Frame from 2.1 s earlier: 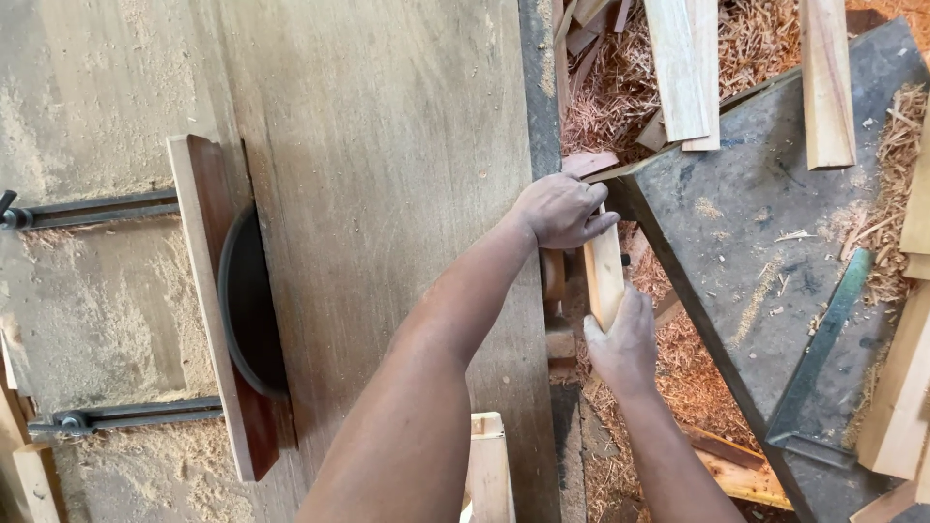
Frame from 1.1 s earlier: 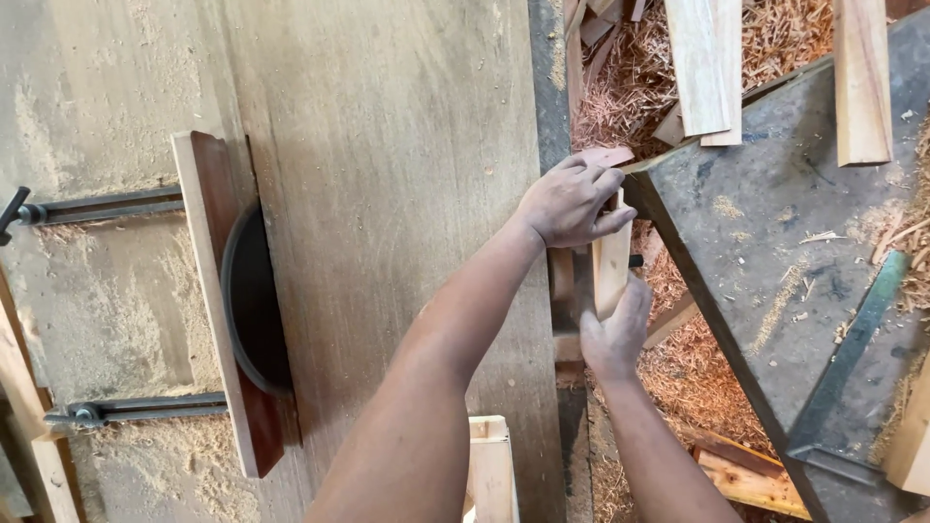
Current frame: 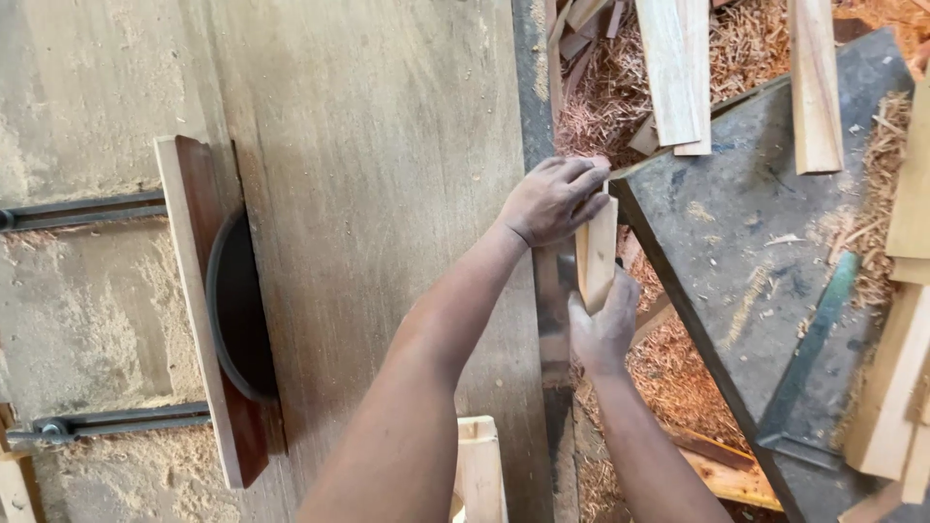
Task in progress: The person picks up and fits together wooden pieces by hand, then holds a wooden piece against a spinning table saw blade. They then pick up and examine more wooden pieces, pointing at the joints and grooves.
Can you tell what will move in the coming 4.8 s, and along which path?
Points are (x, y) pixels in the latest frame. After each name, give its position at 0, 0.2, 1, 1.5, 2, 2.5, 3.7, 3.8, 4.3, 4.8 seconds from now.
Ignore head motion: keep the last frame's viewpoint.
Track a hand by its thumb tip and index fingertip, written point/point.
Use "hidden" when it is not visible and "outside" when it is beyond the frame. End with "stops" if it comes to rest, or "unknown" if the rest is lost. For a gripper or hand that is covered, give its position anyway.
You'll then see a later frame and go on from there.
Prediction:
wooden block with curved notch and tenons: (596, 247) (613, 292) (799, 468) (720, 389) (627, 279) (621, 280) (607, 270) (609, 269) (608, 267) (604, 258)
left hand: (607, 199)/(606, 168) (596, 177)/(588, 134) (547, 330)/(544, 288) (554, 316)/(558, 280) (634, 232)/(626, 193) (631, 244)/(625, 204) (616, 231)/(607, 200) (616, 231)/(606, 198) (611, 225)/(592, 204) (610, 211)/(601, 191)
right hand: (577, 296)/(615, 266) (609, 332)/(647, 291) outside/(751, 438) (715, 476)/(681, 400) (608, 338)/(653, 297) (605, 347)/(644, 302) (594, 336)/(638, 292) (593, 335)/(639, 294) (591, 333)/(634, 289) (590, 322)/(634, 279)

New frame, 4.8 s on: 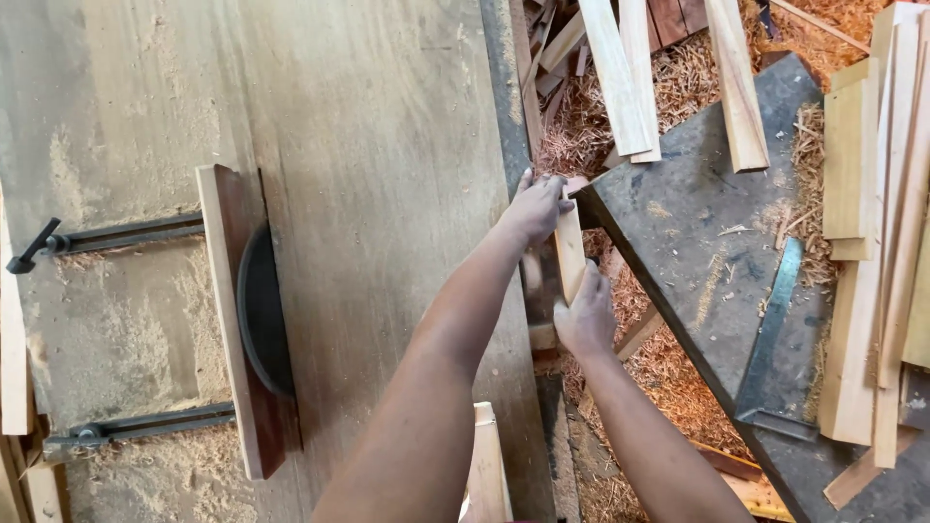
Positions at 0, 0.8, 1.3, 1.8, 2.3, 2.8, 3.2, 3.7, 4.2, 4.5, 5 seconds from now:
wooden block with curved notch and tenons: (570, 247) (566, 252) (568, 238) (582, 251) (724, 492) outside outside outside outside outside (604, 424)
left hand: (572, 207)/(564, 191) (568, 213)/(557, 193) (571, 199)/(560, 185) (580, 210)/(573, 173) outside outside outside outside outside outside (549, 361)/(544, 355)
right hand: (560, 303)/(595, 261) (560, 309)/(595, 266) (555, 296)/(591, 257) (568, 305)/(607, 268) outside/(683, 480) outside outside outside outside outside (620, 468)/(637, 429)

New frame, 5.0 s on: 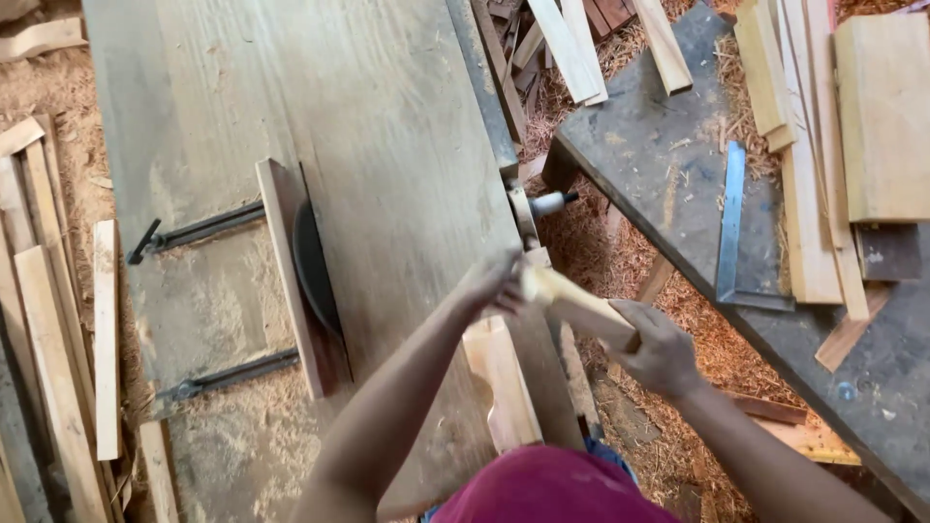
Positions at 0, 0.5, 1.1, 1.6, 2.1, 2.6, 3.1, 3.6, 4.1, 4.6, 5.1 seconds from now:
wooden block with curved notch and tenons: (578, 305) (562, 200) (558, 201) (560, 212) (551, 206) (550, 212) (552, 205) (650, 241) (670, 324) (688, 364) (679, 389)
left hand: (521, 254)/(521, 260) (543, 179)/(565, 164) (551, 172)/(559, 169) (547, 179)/(558, 171) (539, 176)/(548, 170) (534, 185)/(552, 174) (547, 179)/(558, 175) (542, 283)/(542, 223) (592, 314)/(663, 278) (620, 446)/(721, 424) (600, 409)/(661, 395)
right hand: (600, 343)/(608, 306) (558, 236)/(579, 219) (553, 237)/(577, 225) (548, 236)/(568, 225) (543, 240)/(568, 222) (543, 251)/(567, 235) (550, 240)/(569, 226) (688, 290)/(638, 279) (730, 386)/(649, 370) (760, 421)/(648, 362) (748, 446)/(635, 398)

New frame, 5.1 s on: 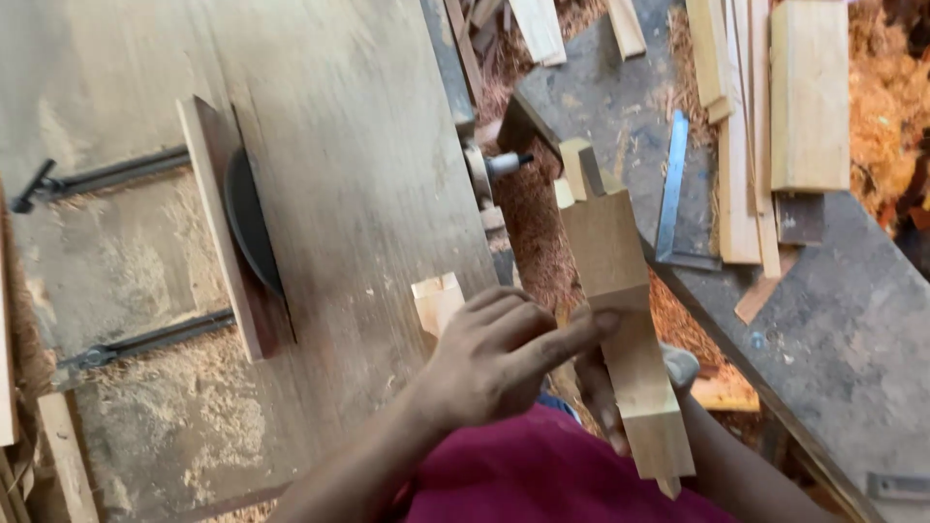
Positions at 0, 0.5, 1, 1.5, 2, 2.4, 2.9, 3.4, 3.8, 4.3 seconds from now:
wooden block with curved notch and tenons: (622, 320) (616, 319) (603, 310) (599, 244) (518, 162) (518, 165) (513, 163) (513, 156) (610, 169) (684, 268)
left hand: (552, 339)/(608, 317) (568, 366)/(608, 339) (569, 434)/(634, 421) (481, 312)/(515, 294) (506, 134)/(528, 124) (514, 143)/(519, 142) (509, 140)/(514, 141) (504, 140)/(526, 129) (507, 211)/(492, 161) (554, 384)/(548, 349)
right hand: (677, 364)/(583, 330) (678, 380)/(576, 335) (657, 385)/(576, 297) (641, 333)/(600, 269) (518, 205)/(535, 162) (515, 200)/(531, 160) (510, 200)/(529, 161) (508, 198)/(529, 157) (600, 224)/(583, 188) (667, 368)/(616, 303)

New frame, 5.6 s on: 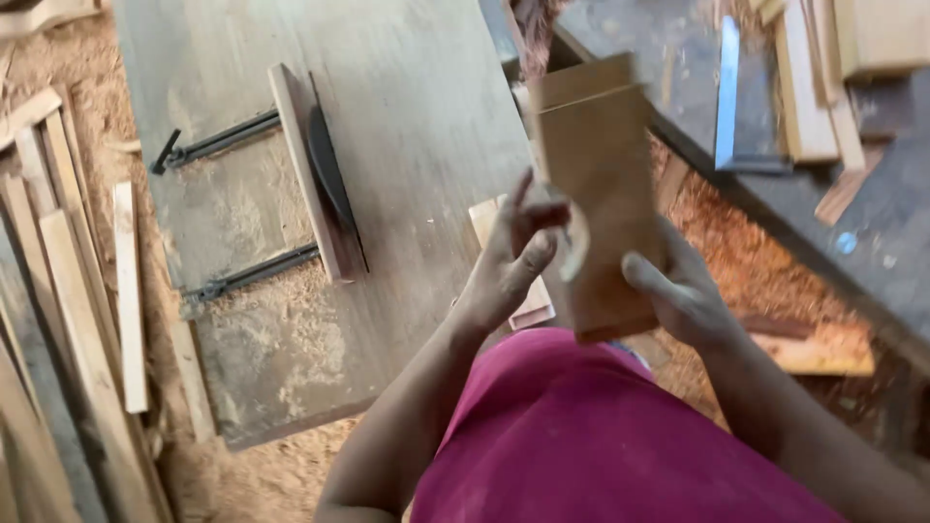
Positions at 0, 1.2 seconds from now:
wooden block with curved notch and tenons: (599, 200) (379, 408)
left hand: (555, 253)/(557, 215) (351, 442)/(372, 375)
right hand: (630, 265)/(610, 214) (538, 331)/(532, 329)

